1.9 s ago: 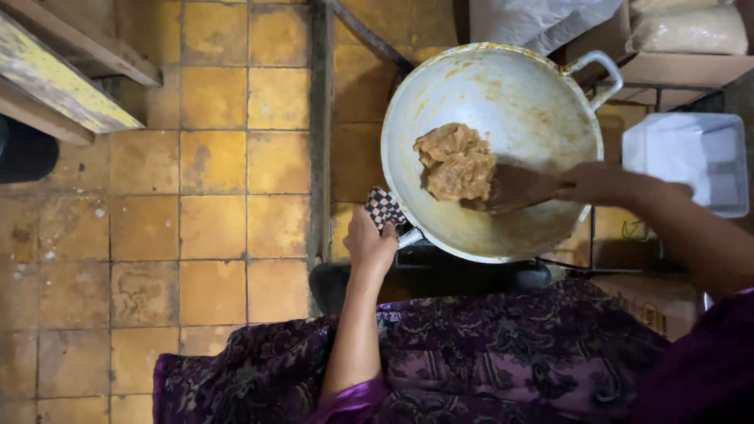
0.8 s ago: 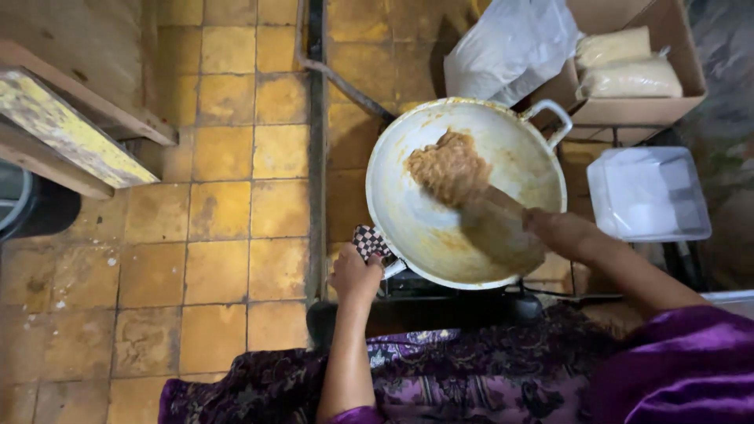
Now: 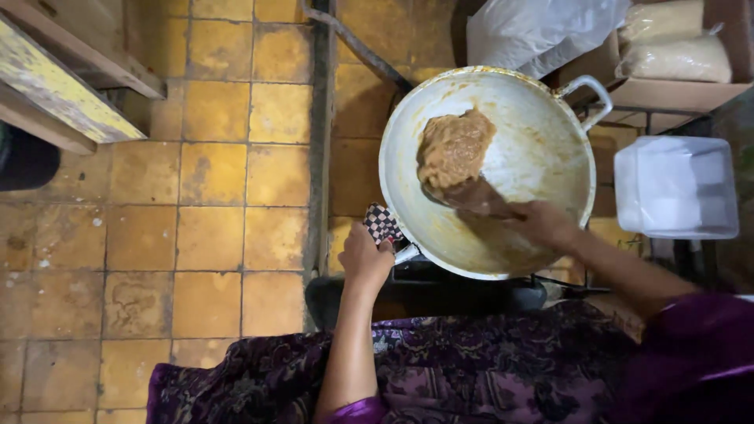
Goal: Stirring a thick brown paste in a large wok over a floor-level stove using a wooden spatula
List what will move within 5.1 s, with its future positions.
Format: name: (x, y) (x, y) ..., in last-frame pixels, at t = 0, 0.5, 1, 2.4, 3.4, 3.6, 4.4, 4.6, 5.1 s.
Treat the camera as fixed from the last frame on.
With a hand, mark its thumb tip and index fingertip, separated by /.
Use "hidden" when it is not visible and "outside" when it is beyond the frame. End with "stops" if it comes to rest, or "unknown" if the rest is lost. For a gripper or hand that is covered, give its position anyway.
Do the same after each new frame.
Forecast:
wooden spatula: (501, 210) (528, 179) (574, 168) (524, 198) (584, 155) (528, 126) (550, 173) (513, 191) (594, 179)
lump of thick brown paste: (455, 150) (461, 133) (474, 143) (459, 161) (480, 155) (476, 160) (477, 189) (465, 179) (472, 178)
right hand: (505, 219)/(504, 206) (525, 177)/(521, 195) (585, 179)/(562, 195) (520, 188)/(514, 201) (584, 167)/(595, 142) (546, 135)/(550, 124) (536, 191)/(533, 183) (512, 198)/(507, 183) (562, 195)/(573, 160)

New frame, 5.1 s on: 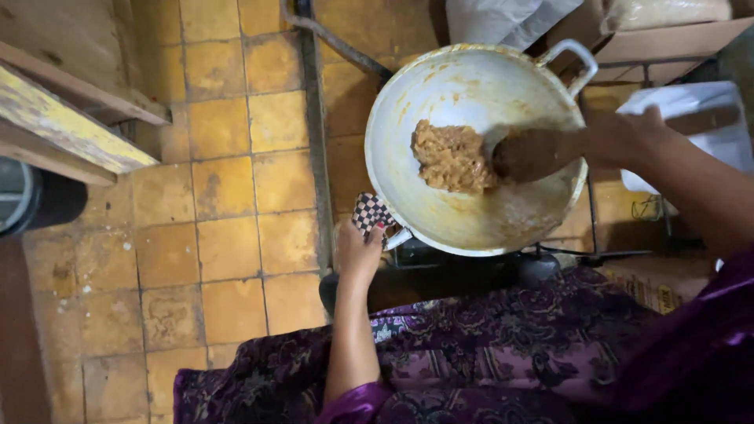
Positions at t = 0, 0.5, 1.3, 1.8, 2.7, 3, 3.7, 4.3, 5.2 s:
wooden spatula: (583, 141) (458, 181) (505, 150) (582, 135) (521, 176) (496, 155) (559, 130) (545, 169) (588, 145)
lump of thick brown paste: (454, 158) (434, 127) (455, 123) (462, 128) (434, 160) (425, 158) (433, 152) (440, 154) (454, 124)
right hand: (551, 162)/(562, 125) (461, 185)/(465, 199) (515, 182)/(521, 173) (598, 143)/(614, 134) (540, 190)/(504, 156) (483, 165)/(479, 143) (570, 144)/(556, 140) (538, 179)/(536, 169) (603, 156)/(594, 198)

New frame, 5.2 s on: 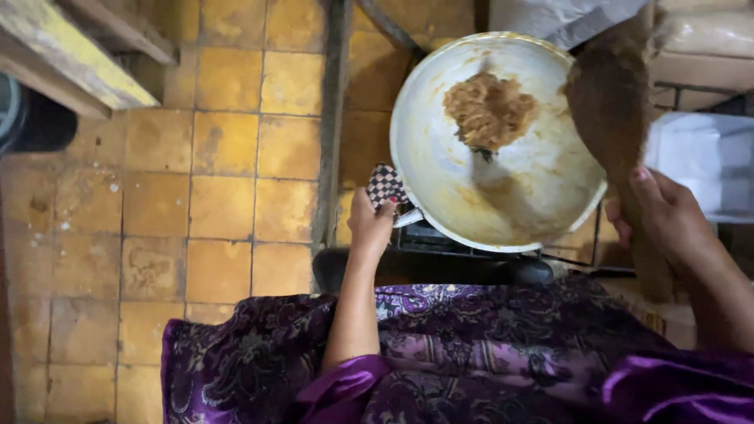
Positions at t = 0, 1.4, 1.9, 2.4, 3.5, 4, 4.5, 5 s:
wooden spatula: (622, 153) (586, 129) (546, 76) (543, 171) (566, 199) (520, 175) (585, 159) (567, 192)
lump of thick brown paste: (489, 112) (480, 106) (457, 123) (468, 149) (483, 172) (462, 156) (462, 164) (460, 155)
left hand: (388, 202)/(374, 197) (382, 196)/(357, 176) (377, 200)/(362, 181) (366, 189)/(358, 183) (338, 221)/(346, 214) (374, 206)/(355, 196) stops
right hand: (636, 167)/(617, 208) (580, 141)/(594, 108) (527, 109)/(507, 84) (539, 169)/(526, 155) (597, 215)/(578, 198) (547, 189)/(540, 184) (626, 165)/(614, 169) (578, 209)/(588, 201)

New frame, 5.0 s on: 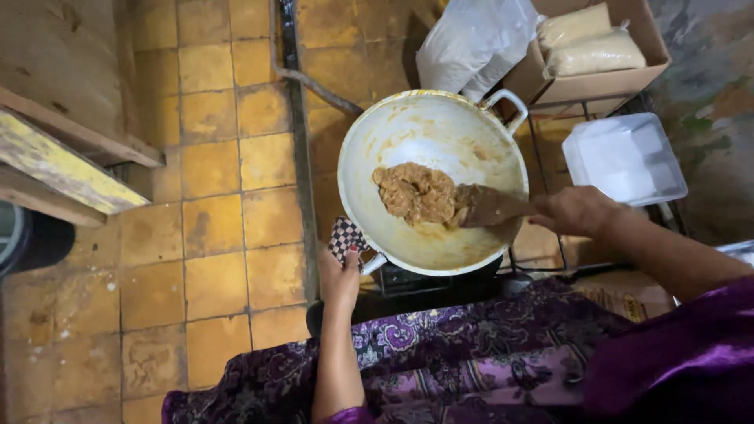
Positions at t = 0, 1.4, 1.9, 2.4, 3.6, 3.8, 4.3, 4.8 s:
wooden spatula: (518, 207) (553, 192) (554, 170) (456, 121) (528, 154) (548, 145) (516, 144) (461, 129)
lump of thick brown paste: (416, 193) (423, 165) (425, 172) (408, 173) (418, 190) (420, 189) stops
right hand: (531, 219)/(539, 211) (574, 204)/(574, 201) (572, 177)/(567, 163) (459, 128)/(436, 113) (531, 161)/(537, 161) (561, 152)/(570, 152) (521, 148)/(530, 141) (468, 133)/(459, 117)

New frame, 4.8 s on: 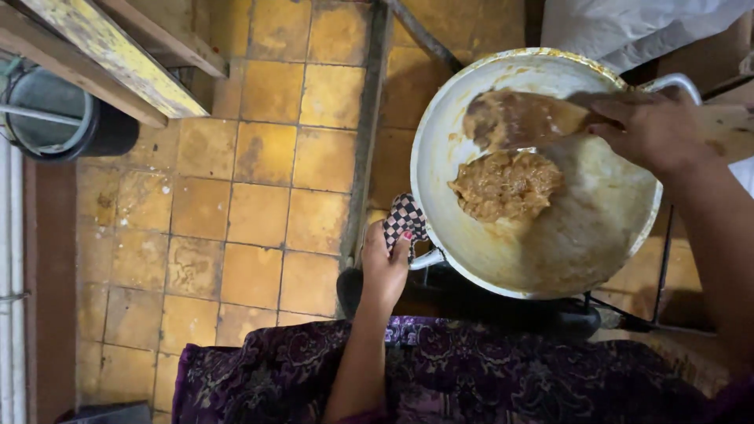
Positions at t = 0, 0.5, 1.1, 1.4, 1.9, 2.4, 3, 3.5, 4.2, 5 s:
wooden spatula: (583, 120) (606, 212) (669, 223) (664, 212) (589, 229) (562, 252) (680, 169) (518, 237) (642, 226) (649, 220)
lump of thick brown paste: (505, 185) (487, 189) (503, 187) (506, 181) (480, 192) (484, 191) (495, 176) (483, 163) (521, 155) (510, 168)
left hand: (404, 236)/(394, 227) (402, 235)/(389, 225) (407, 229)/(391, 222) (407, 233)/(391, 223) (403, 229)/(390, 220) (407, 230)/(398, 229) (399, 219)/(380, 204) (402, 228)/(387, 218) (398, 221)/(387, 215) (399, 223)/(387, 207)
right hand: (592, 128)/(586, 102) (641, 243)/(597, 202) (744, 274)/(696, 218) (676, 234)/(684, 208) (627, 255)/(610, 223) (585, 258)/(580, 247) (702, 176)/(701, 174) (523, 247)/(524, 241) (627, 238)/(633, 265) (644, 232)/(682, 243)

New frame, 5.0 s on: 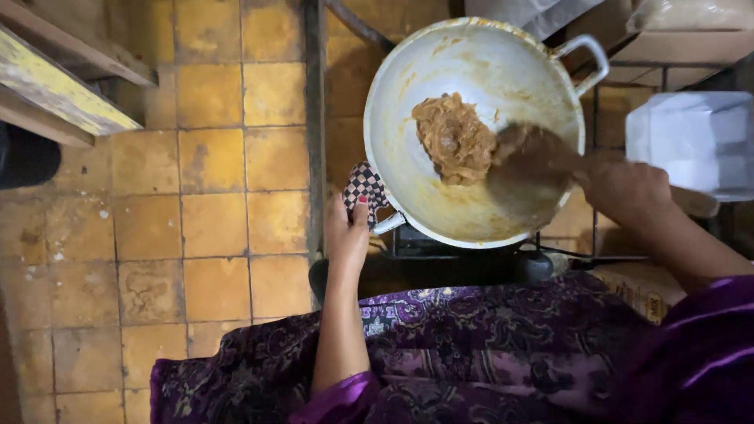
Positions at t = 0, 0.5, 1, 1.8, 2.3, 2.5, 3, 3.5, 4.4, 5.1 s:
wooden spatula: (577, 167) (503, 95) (504, 151) (585, 129) (559, 167) (482, 201) (537, 169) (562, 163) hidden (535, 151)
lump of thick brown paste: (455, 139) (437, 142) (441, 152) (439, 157) (446, 155) (428, 142) (441, 115) (448, 122) hidden (446, 157)
right hand: (574, 178)/(606, 184) (516, 94)/(510, 83) (507, 163)/(505, 143) (599, 135)/(602, 127) (554, 179)/(557, 167) (484, 198)/(490, 196) (550, 170)/(525, 197) (562, 174)/(565, 164) unknown

